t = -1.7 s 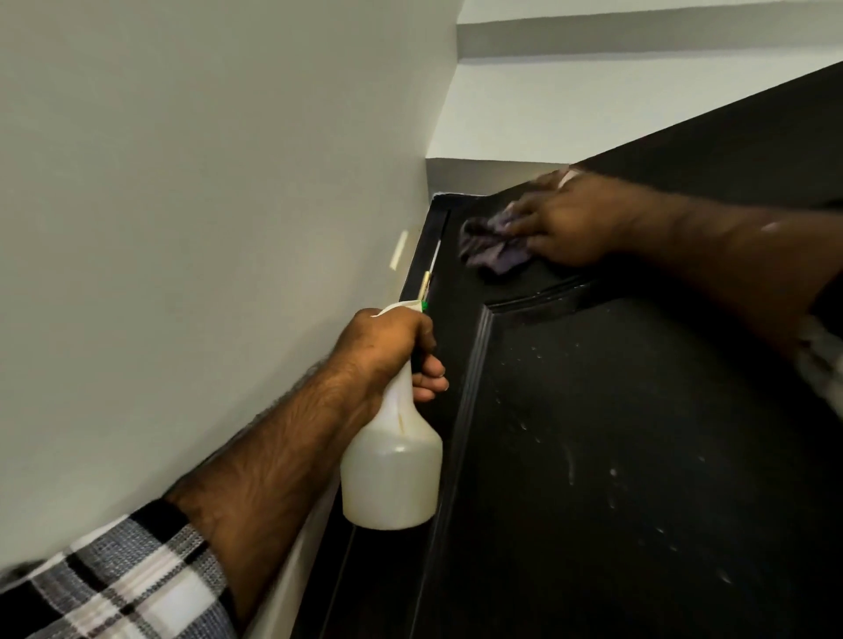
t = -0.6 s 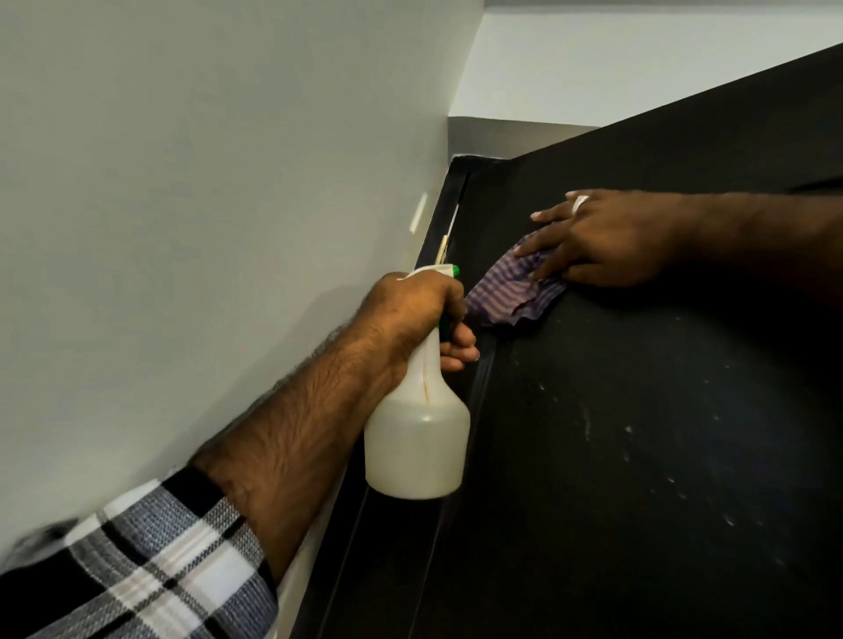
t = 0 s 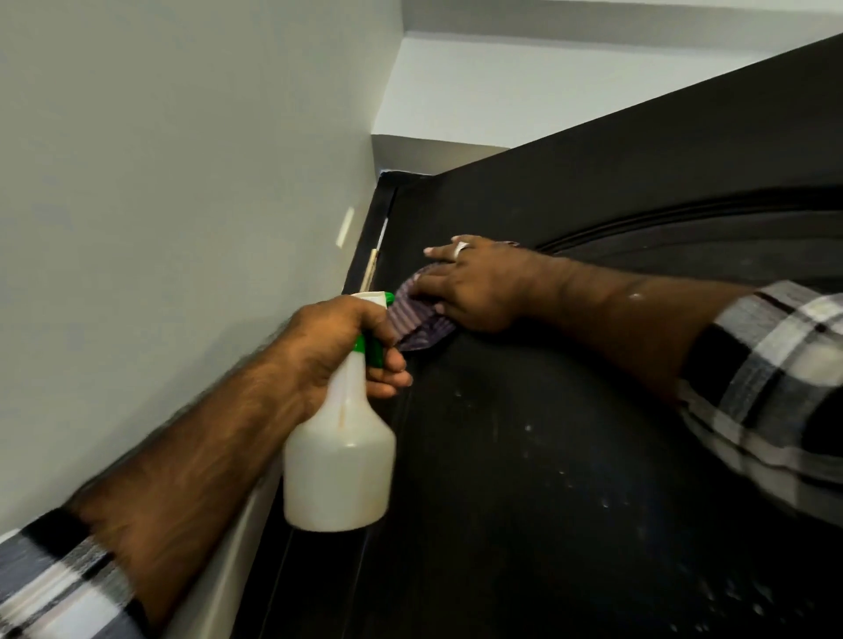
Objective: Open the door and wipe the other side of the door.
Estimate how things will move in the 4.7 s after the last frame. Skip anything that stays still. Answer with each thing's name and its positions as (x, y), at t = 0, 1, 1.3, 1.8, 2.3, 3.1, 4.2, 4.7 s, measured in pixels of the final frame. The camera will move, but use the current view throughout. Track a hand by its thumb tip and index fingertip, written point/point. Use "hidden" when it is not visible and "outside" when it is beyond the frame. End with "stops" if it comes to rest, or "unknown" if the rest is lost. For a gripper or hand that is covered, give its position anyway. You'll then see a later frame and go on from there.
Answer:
white spray bottle with green nozzle: (342, 437) (463, 433) (534, 420) (624, 417) (811, 518) outside outside outside
purple checkered cloth: (424, 310) (544, 293) (772, 274) (723, 274) outside outside outside outside
left hand: (389, 342)/(397, 342) (519, 335)/(523, 337) (591, 308)/(606, 315) (704, 303)/(719, 316) outside outside outside unknown
right hand: (434, 309)/(415, 291) (581, 286)/(543, 256) outside/(826, 222) (769, 286)/(727, 234) outside outside outside unknown

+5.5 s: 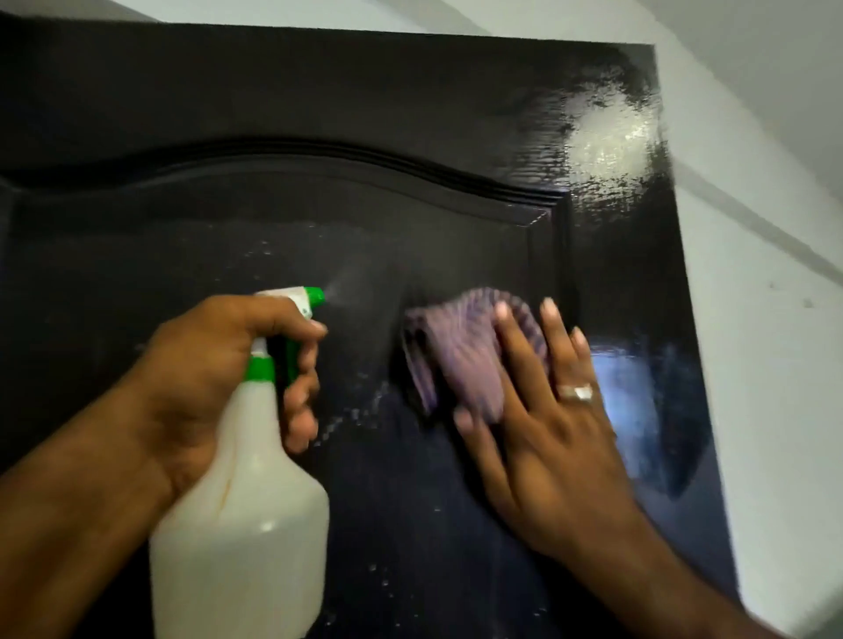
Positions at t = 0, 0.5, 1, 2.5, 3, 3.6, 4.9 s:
white spray bottle with green nozzle: (245, 494) (66, 593) outside outside outside outside outside
purple checkered cloth: (469, 350) (263, 451) (167, 368) outside outside outside outside
left hand: (324, 365)/(311, 390) (164, 398)/(155, 425) outside outside outside outside outside
right hand: (479, 406)/(494, 340) (320, 496)/(280, 428) (237, 432)/(188, 388) outside outside outside outside

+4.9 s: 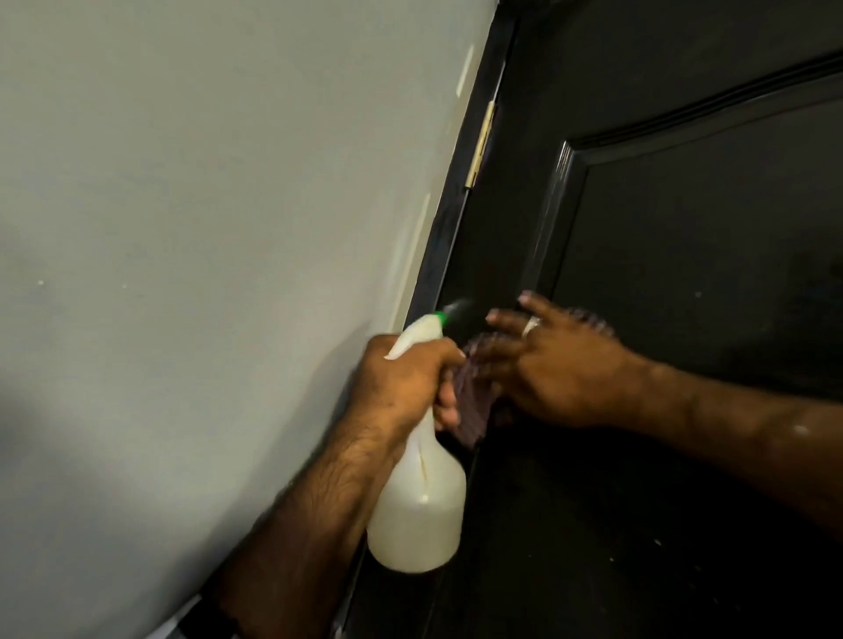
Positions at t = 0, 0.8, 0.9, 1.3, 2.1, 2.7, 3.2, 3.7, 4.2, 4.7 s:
white spray bottle with green nozzle: (419, 472) (426, 533) (419, 539) (397, 546) outside outside outside outside outside outside
purple checkered cloth: (481, 382) (536, 261) (529, 271) (490, 460) (458, 540) (426, 614) outside outside (398, 577) (392, 441)
left hand: (455, 355)/(454, 373) (481, 419)/(467, 416) (469, 426)/(456, 426) (444, 428)/(442, 440) (417, 537)/(417, 531) outside outside outside outside (351, 638)/outside
right hand: (508, 404)/(489, 376) (545, 276)/(541, 257) (538, 305)/(537, 282) (508, 460)/(495, 425) (480, 579)/(473, 524) outside/(441, 595) outside/(437, 635) outside (431, 611)/(419, 542) (401, 489)/(402, 433)

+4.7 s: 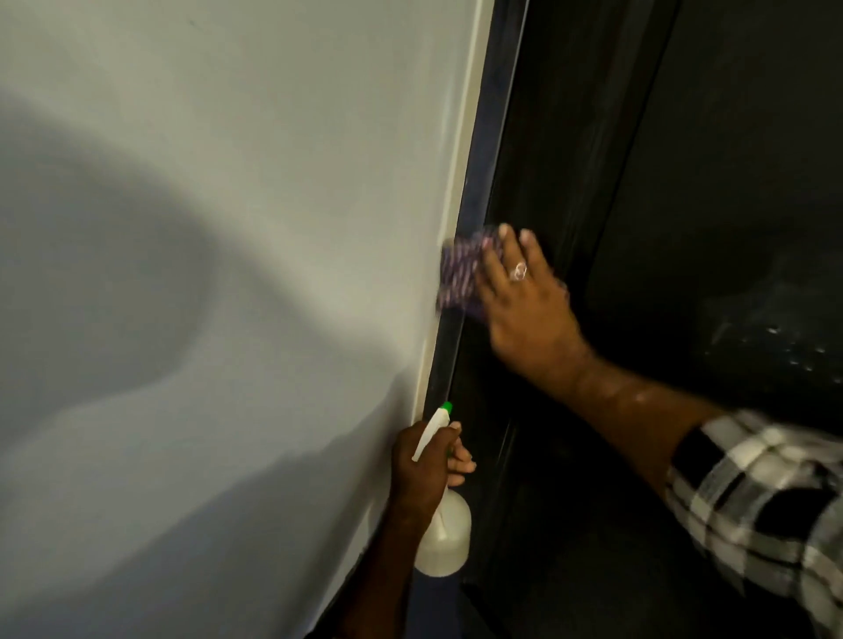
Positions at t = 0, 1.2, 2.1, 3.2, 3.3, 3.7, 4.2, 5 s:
white spray bottle with green nozzle: (443, 511) (595, 133) (725, 247) (671, 151) (666, 128) (676, 60) (719, 15) outside
purple checkered cloth: (469, 273) (733, 37) outside outside outside outside outside hidden
left hand: (451, 429)/(462, 442) outside outside/(822, 132) outside outside outside outside unknown
right hand: (482, 315)/(479, 264) (818, 17)/outside outside outside outside outside outside unknown

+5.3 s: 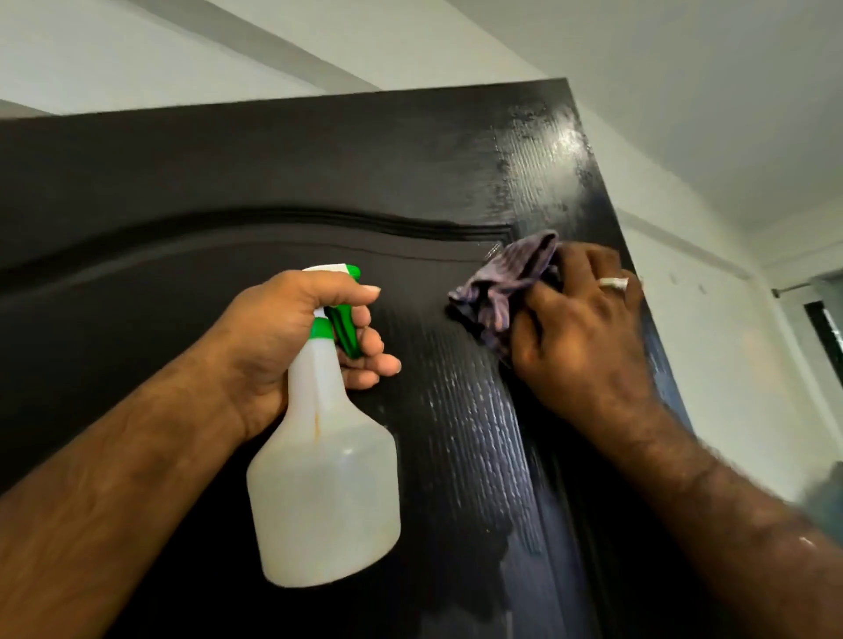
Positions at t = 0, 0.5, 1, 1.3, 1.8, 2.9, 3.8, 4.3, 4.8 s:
white spray bottle with green nozzle: (323, 445) outside outside outside outside outside outside outside outside
purple checkered cloth: (506, 287) (642, 453) (688, 535) outside outside outside outside outside outside
left hand: (376, 293)/(371, 316) (480, 510)/(462, 525) (542, 637)/outside outside outside outside outside outside outside
right hand: (519, 305)/(525, 292) (634, 482)/(634, 416) (657, 596)/(657, 537) outside outside outside outside outside outside

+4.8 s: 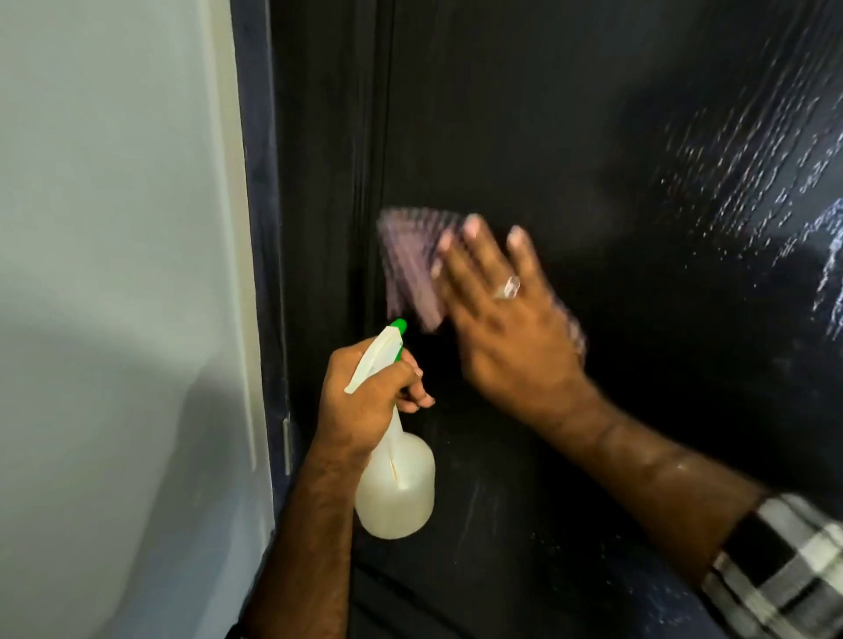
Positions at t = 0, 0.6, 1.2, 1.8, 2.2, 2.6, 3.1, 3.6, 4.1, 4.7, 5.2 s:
white spray bottle with green nozzle: (395, 448) (374, 594) (362, 583) (387, 611) (444, 606) outside (554, 603) (659, 610) outside outside outside
purple checkered cloth: (424, 264) (394, 347) (378, 422) (386, 459) (551, 369) (556, 580) (605, 579) (827, 483) outside outside outside
left hand: (409, 368)/(415, 372) (397, 522)/(393, 511) (380, 518)/(384, 519) (405, 551)/(407, 546) (478, 553)/(469, 557) (531, 611)/(521, 608) (611, 572)/(602, 580) (721, 577)/(704, 582) (817, 622)/(786, 629) outside outside
right hand: (472, 315)/(459, 256) (443, 387)/(423, 336) (419, 463)/(401, 414) (424, 501)/(405, 457) (590, 411)/(581, 362) (604, 610)/(563, 560) outside/(617, 579) (783, 541)/(839, 490) outside outside outside

